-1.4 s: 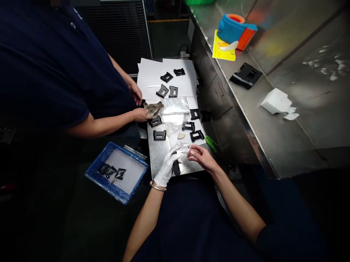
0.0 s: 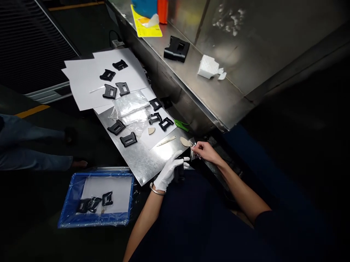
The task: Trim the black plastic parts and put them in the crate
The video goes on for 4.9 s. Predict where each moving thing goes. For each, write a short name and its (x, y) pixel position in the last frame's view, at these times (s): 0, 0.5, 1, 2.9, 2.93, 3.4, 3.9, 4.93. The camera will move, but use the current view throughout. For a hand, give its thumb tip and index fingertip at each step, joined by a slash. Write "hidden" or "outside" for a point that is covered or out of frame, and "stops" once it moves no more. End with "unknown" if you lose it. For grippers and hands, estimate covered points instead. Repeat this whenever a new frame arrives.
black plastic part: (179, 171) (179, 165) (179, 167) (151, 168) (149, 168) (136, 172) (133, 180) hidden
small clear plastic bag: (192, 149) (187, 159) (188, 161) (167, 155) (164, 156) (146, 162) (144, 168) (145, 176)
left hand: (184, 159)/(183, 150) (183, 158)/(185, 151) (185, 162)/(187, 152) (157, 170)/(157, 163) (156, 171)/(155, 164) (141, 180)/(143, 163) (138, 185)/(142, 168) unknown
right hand: (189, 148)/(196, 152) (185, 152)/(195, 156) (185, 153)/(195, 156) (166, 153)/(174, 155) (163, 153)/(171, 154) (140, 157)/(147, 156) (141, 168)/(144, 167) (147, 172)/(149, 167)

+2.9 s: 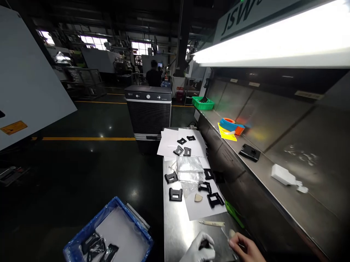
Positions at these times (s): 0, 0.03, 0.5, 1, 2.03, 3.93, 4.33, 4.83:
black plastic part: (205, 247) (202, 246) (189, 240) (190, 248) hidden hidden (199, 258) (196, 257)
small clear plastic bag: (225, 244) (222, 242) (204, 235) (205, 241) (201, 255) (203, 246) (208, 253) (206, 252)
left hand: (213, 258)/(212, 246) (211, 258)/(209, 246) (194, 256)/(198, 234) (197, 260)/(202, 239) unknown
right hand: (228, 240)/(234, 251) (224, 237)/(230, 247) (199, 223)/(204, 229) (201, 239)/(200, 240) (207, 249)/(206, 244) (205, 251)/(206, 254) (209, 252)/(210, 249) (210, 259)/(211, 257)

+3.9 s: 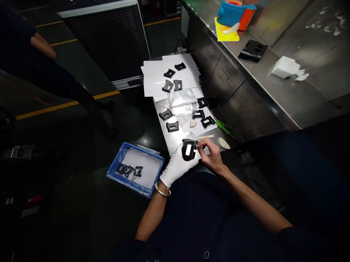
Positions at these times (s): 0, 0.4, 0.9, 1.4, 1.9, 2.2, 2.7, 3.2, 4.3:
black plastic part: hidden (193, 152) (191, 153) (185, 152) (186, 149) (179, 157) (172, 164) (132, 176) (134, 169)
small clear plastic bag: (196, 146) (199, 147) (198, 148) (191, 150) (190, 144) (181, 151) (171, 159) (136, 172) (131, 164)
right hand: (198, 148)/(198, 149) (200, 145)/(201, 144) (200, 149)/(201, 148) (196, 157)/(197, 157) (197, 153)/(196, 149) (190, 155)/(188, 154) (178, 164)/(177, 165) (142, 177)/(143, 179) (129, 172)/(129, 174)

